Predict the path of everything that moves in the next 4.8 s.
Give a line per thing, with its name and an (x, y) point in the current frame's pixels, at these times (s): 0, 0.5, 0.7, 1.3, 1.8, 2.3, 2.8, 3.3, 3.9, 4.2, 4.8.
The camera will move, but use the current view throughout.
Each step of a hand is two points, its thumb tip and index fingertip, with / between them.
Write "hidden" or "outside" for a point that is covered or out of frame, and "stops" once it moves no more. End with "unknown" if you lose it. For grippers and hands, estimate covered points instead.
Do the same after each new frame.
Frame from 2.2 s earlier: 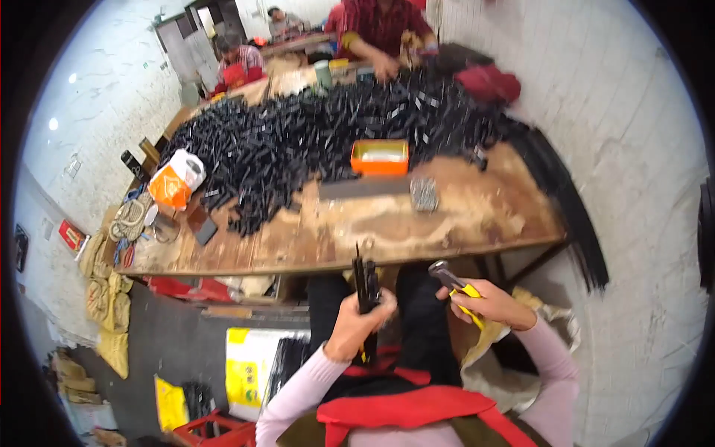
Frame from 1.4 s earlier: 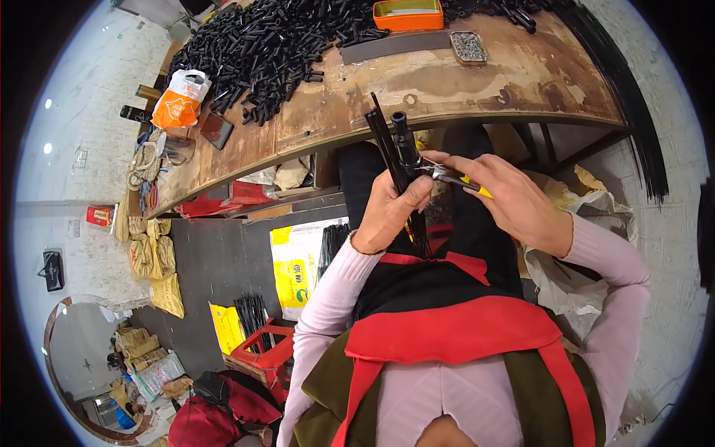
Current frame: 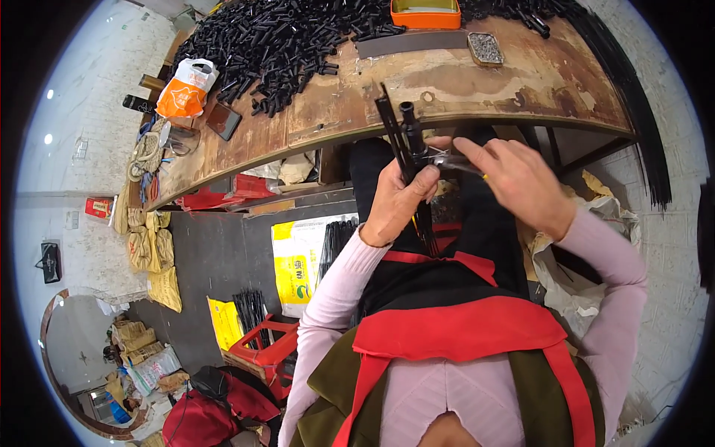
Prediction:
yellow-handled end-cutting pliers: (469, 167) (483, 175) (486, 199) (481, 184) (482, 198) (485, 184) (473, 173) (486, 157) (480, 154) stops
left hand: (437, 167)/(445, 146) (444, 177)/(451, 152) (448, 185)/(460, 162) (437, 176)/(451, 157) (434, 183)/(445, 169) (440, 171)/(444, 184) (421, 166)/(422, 168) (429, 165)/(430, 166) (425, 164)/(426, 160) (426, 167)/(427, 166) (429, 164)/(426, 175)
right hand: (489, 172)/(463, 142) (499, 197)/(496, 165) (500, 227)/(498, 205) (487, 198)/(502, 200) (490, 181)/(499, 239) (493, 175)/(512, 223) (479, 189)/(464, 162) (500, 166)/(472, 128) (496, 161)/(465, 125) (492, 159)/(464, 122) (488, 180)/(484, 144)

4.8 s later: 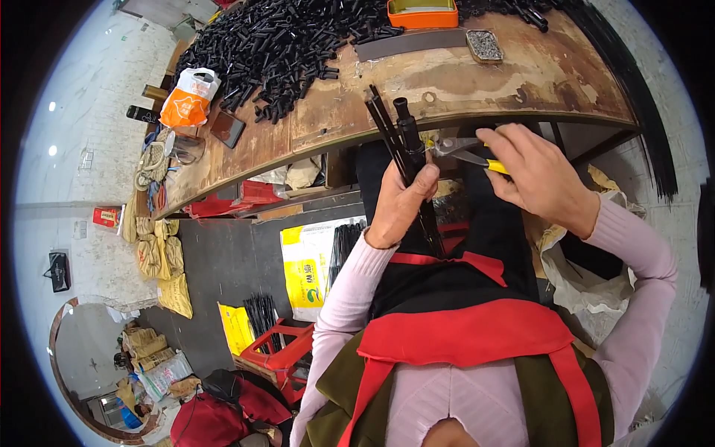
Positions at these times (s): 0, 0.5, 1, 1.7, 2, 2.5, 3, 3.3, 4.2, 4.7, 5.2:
black umbrella rib bundle with plastic runner: (411, 168) (415, 169) (426, 181) (419, 186) (420, 188) (424, 190) (417, 141) (422, 145) (407, 195) (406, 197) (400, 192)
yellow-handled end-cutting pliers: (484, 153) (489, 158) (502, 187) (494, 200) (485, 208) (495, 212) (489, 48) (485, 50) (478, 137) (471, 154) (465, 147)
left hand: (433, 164)/(431, 176) (442, 170)/(443, 157) (464, 192)/(466, 161) (458, 204)/(465, 180) (453, 201)/(449, 189) (458, 204)/(453, 191) (439, 133)/(444, 124) (446, 138)/(450, 133) (394, 184)/(432, 149) (391, 194)/(433, 151) (388, 186)/(434, 152)
right hand: (493, 178)/(488, 141) (501, 179)/(492, 143) (518, 215)/(509, 185) (512, 220)/(501, 187) (484, 228)/(475, 231) (488, 227)/(498, 243) (507, 55)/(500, 47) (501, 55)/(496, 48) (444, 168)/(438, 167) (437, 185)/(429, 178) (433, 177)/(424, 170)

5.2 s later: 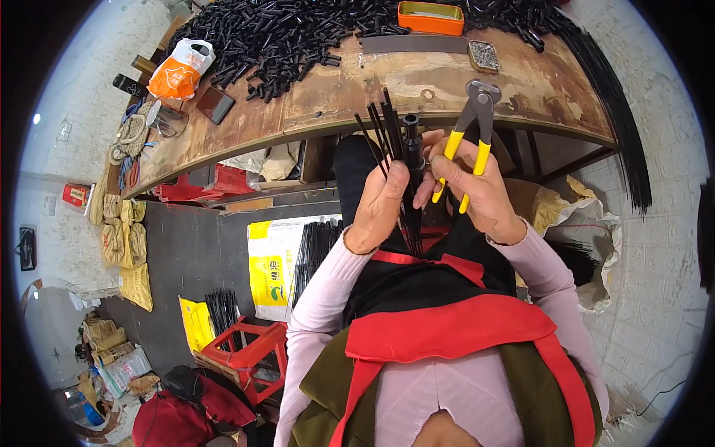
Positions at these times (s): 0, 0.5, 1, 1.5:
yellow-handled end-cutting pliers: (470, 136) (464, 129) (481, 189) (481, 190)
left hand: (398, 162)/(437, 140) (385, 136)/(431, 126) (400, 141)/(450, 162) (396, 142)/(449, 160)
right hand: (438, 161)/(426, 155) (454, 159)/(452, 160) (481, 197)/(462, 186) (480, 205)/(485, 222)

